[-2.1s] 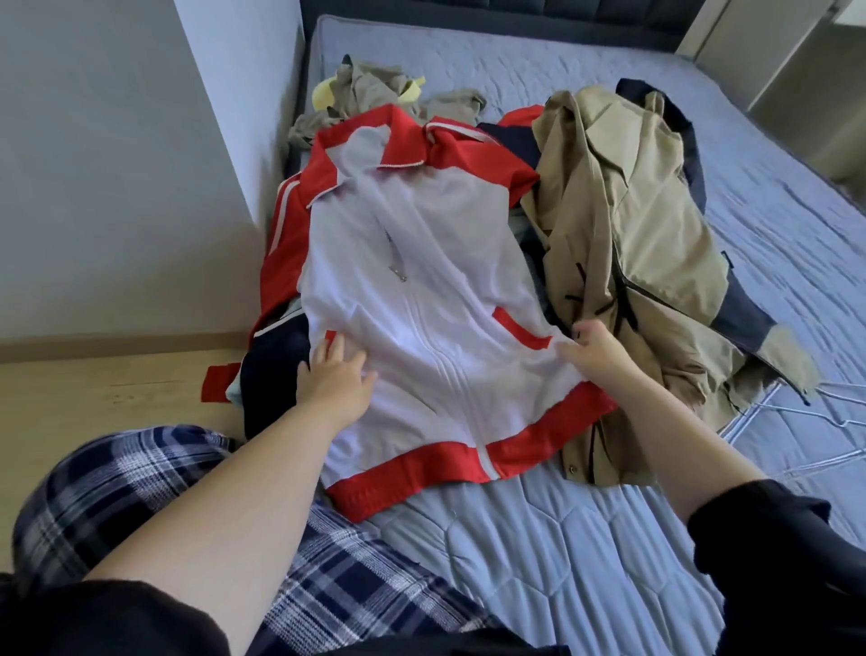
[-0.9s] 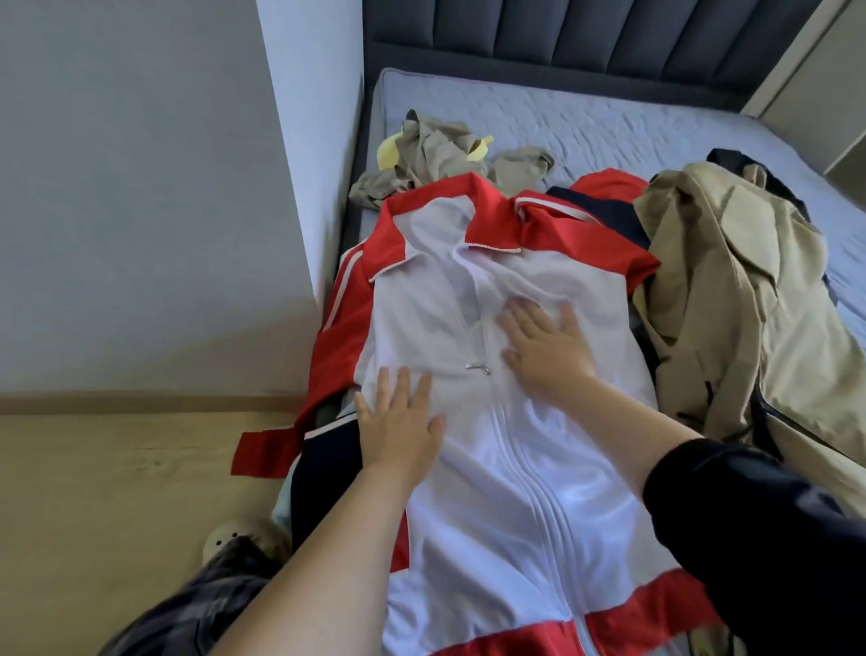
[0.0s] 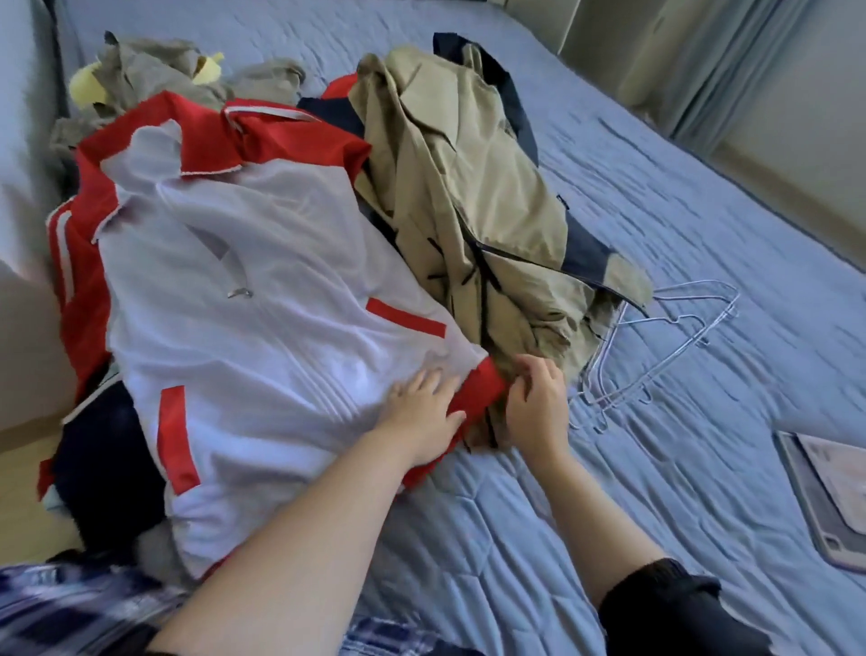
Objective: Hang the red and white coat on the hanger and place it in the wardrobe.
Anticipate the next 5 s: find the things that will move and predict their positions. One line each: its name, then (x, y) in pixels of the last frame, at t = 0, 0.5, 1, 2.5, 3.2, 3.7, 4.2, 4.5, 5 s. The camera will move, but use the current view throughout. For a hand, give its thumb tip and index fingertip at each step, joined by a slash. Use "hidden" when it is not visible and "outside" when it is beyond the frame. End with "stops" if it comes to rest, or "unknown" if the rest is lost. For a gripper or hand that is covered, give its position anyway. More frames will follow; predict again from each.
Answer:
white wire hanger: (656, 345) (660, 349) (666, 354) (667, 356) (649, 367) (650, 380) (692, 336) (580, 253) (246, 242)
left hand: (460, 403)/(455, 366) (485, 419)/(478, 368) (494, 417)/(493, 365) (482, 399)/(480, 373) (530, 392)/(548, 410) (524, 403)/(544, 417) (499, 375)/(527, 392) (438, 354)/(453, 372) (239, 378)/(250, 397)
right hand: (524, 378)/(516, 359) (600, 385)/(599, 387) (601, 391)/(597, 396) (582, 371)/(569, 376) (651, 387)/(645, 372) (708, 387)/(698, 375) (754, 336)/(749, 322) (611, 236)/(603, 229) (305, 213)/(289, 195)

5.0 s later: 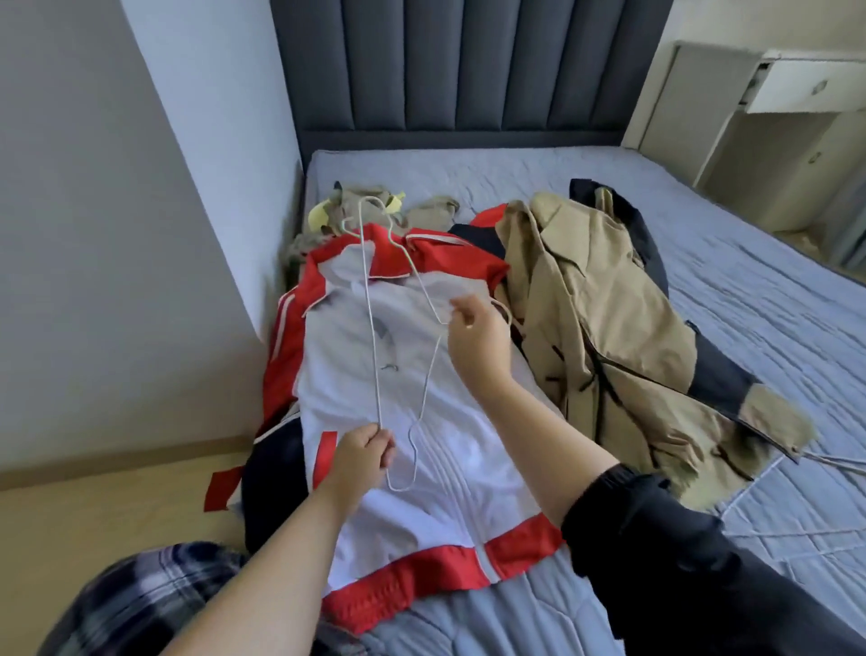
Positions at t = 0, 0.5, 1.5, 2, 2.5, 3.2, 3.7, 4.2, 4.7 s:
red and white zip jacket: (406, 413) (406, 413) (407, 381) (402, 378) (391, 382) (368, 407) (381, 417) (388, 421) (399, 413)
white wire hanger: (413, 331) (393, 299) (426, 302) (418, 299) (417, 295) (313, 298) (240, 291) (237, 299) (272, 331)
left hand: (383, 434)/(389, 452) (380, 391)/(395, 398) (348, 282)/(324, 282) (320, 318)/(318, 326) (266, 303)/(270, 313) (252, 337)/(232, 325) (207, 334)/(217, 352) (200, 334)/(210, 354) (225, 359)/(233, 362)
right hand: (460, 316)/(450, 302) (414, 300)/(399, 304) (442, 300)/(437, 313) (438, 292)/(434, 300) (441, 285)/(430, 283) (319, 287)/(314, 302) (367, 315)/(356, 315) (347, 322)/(355, 325) (435, 257)/(425, 257)

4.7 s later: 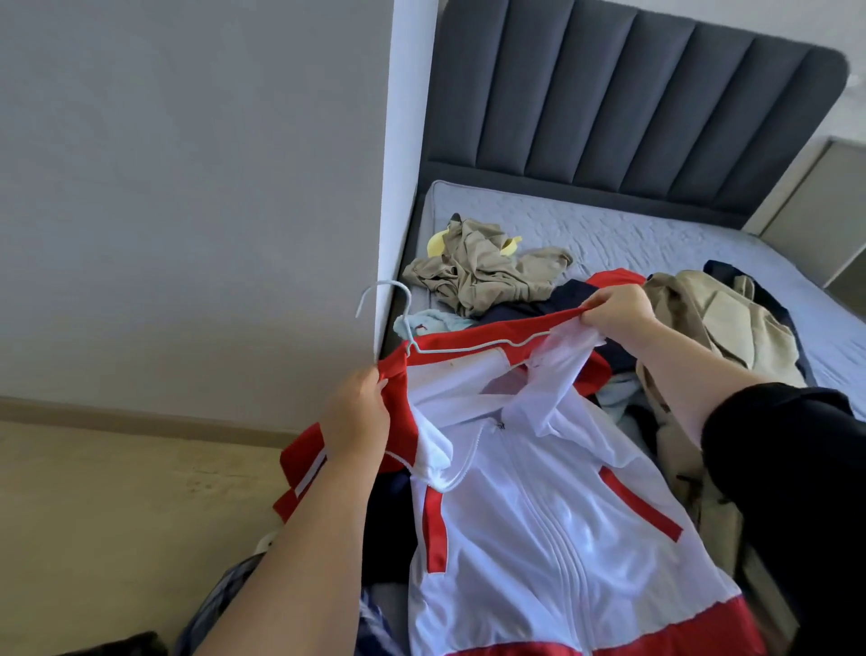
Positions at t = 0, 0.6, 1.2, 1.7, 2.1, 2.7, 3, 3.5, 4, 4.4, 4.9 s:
red and white zip jacket: (521, 473) (526, 456) (282, 92) outside outside outside outside (82, 291) (369, 45) outside (657, 438)
white wire hanger: (419, 358) (400, 306) hidden hidden hidden hidden hidden outside hidden hidden (705, 134)
left hand: (373, 376)/(374, 379) (378, 348)/(383, 344) unknown
right hand: (589, 320)/(579, 318) (476, 301)/(472, 286) outside unknown

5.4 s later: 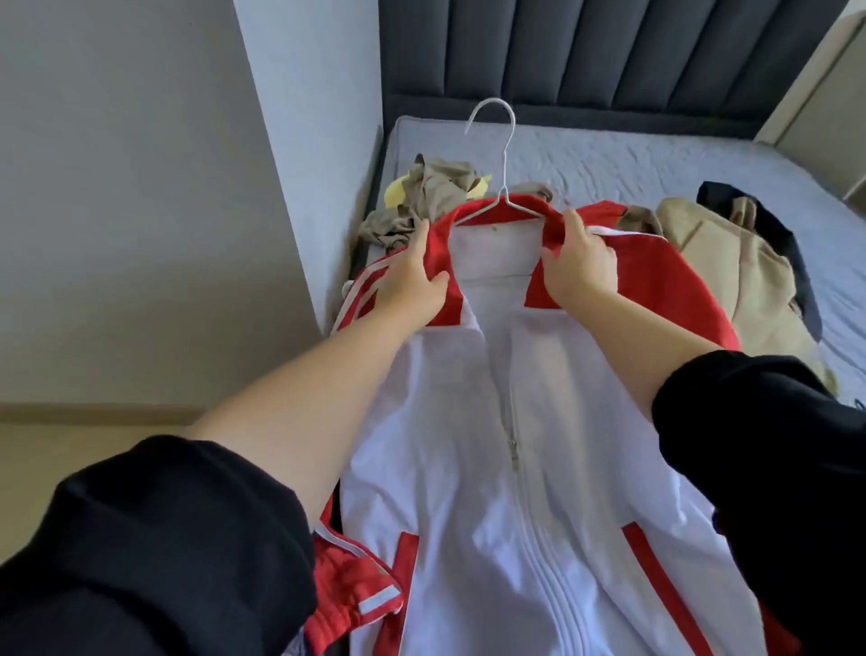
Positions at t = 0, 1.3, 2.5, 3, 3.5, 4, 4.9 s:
red and white zip jacket: (528, 433) (522, 492) (519, 485) (519, 476) (511, 460) (507, 454) (505, 448)
white wire hanger: (503, 206) (474, 274) (474, 274) (474, 274) (474, 274) (474, 274) (483, 272)
left hand: (441, 271)/(428, 224) (516, 509)/(468, 429) (492, 453)/(480, 471) (503, 403)/(478, 408) (492, 343)/(477, 349) (471, 383)/(464, 396) (441, 334)/(455, 358)
right hand: (552, 246)/(567, 217) (521, 439)/(523, 445) (528, 418)/(520, 425) (508, 333)/(503, 336) (502, 336)/(500, 341) (518, 274)/(509, 277) (533, 275)/(556, 304)

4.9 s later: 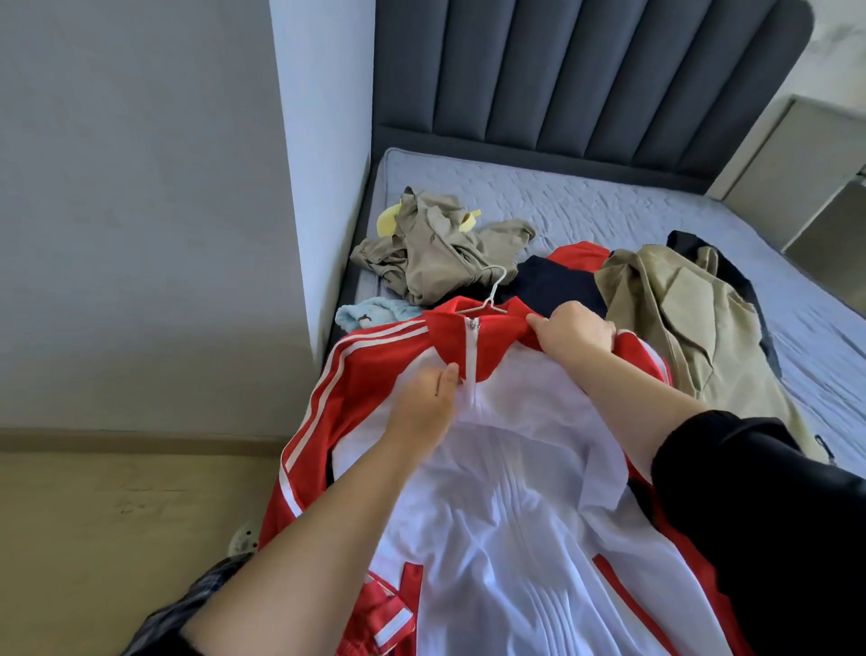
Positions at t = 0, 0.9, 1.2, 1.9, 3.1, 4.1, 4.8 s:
red and white zip jacket: (507, 480) (521, 477) (487, 452) hidden hidden hidden hidden
white wire hanger: (487, 306) (538, 284) (446, 212) hidden hidden hidden hidden
left hand: (447, 364)/(459, 388) (498, 367)/(483, 327) (384, 272)/(385, 235) unknown
right hand: (533, 310)/(555, 338) (586, 323)/(603, 352) (519, 260)/(544, 279) unknown

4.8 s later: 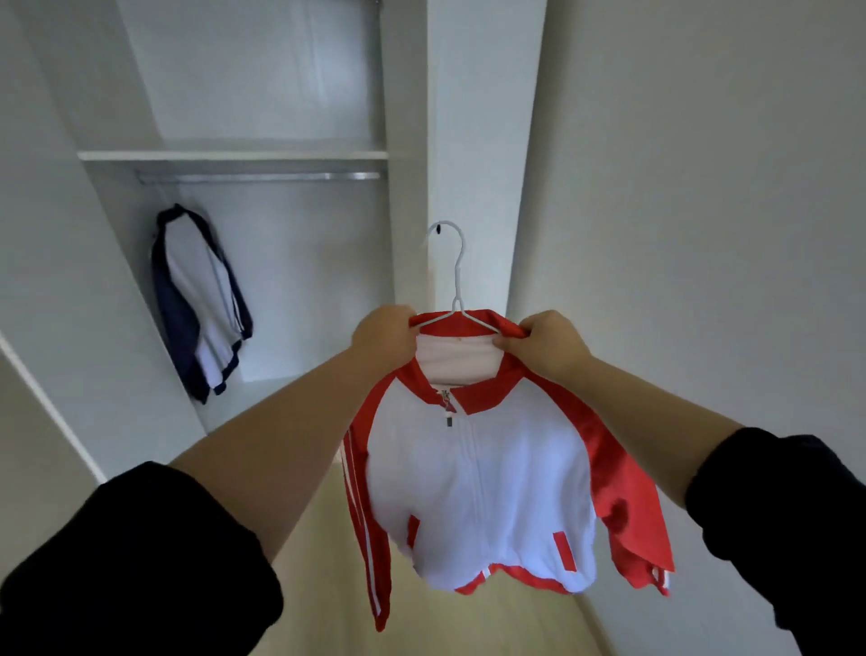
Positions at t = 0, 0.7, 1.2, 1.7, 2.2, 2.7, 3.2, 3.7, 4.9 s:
red and white zip jacket: (487, 460) (208, 370) (229, 285) (186, 246) (171, 233) (174, 250) (182, 231) hidden hidden
white wire hanger: (457, 315) (230, 251) (220, 217) (190, 188) (159, 176) (164, 184) (172, 183) hidden hidden
left hand: (411, 324)/(413, 324) (248, 312)/(247, 332) (222, 276)/(221, 286) (195, 231)/(190, 236) (180, 220)/(179, 225) (191, 239)/(189, 234) (283, 245)/(289, 223) (410, 338)/(433, 308) unknown
right hand: (495, 337)/(527, 358) (267, 301)/(257, 297) (230, 262)/(227, 259) (210, 221)/(202, 219) (199, 203)/(193, 206) (230, 232)/(227, 232) (313, 240)/(322, 227) (431, 352)/(459, 328) unknown

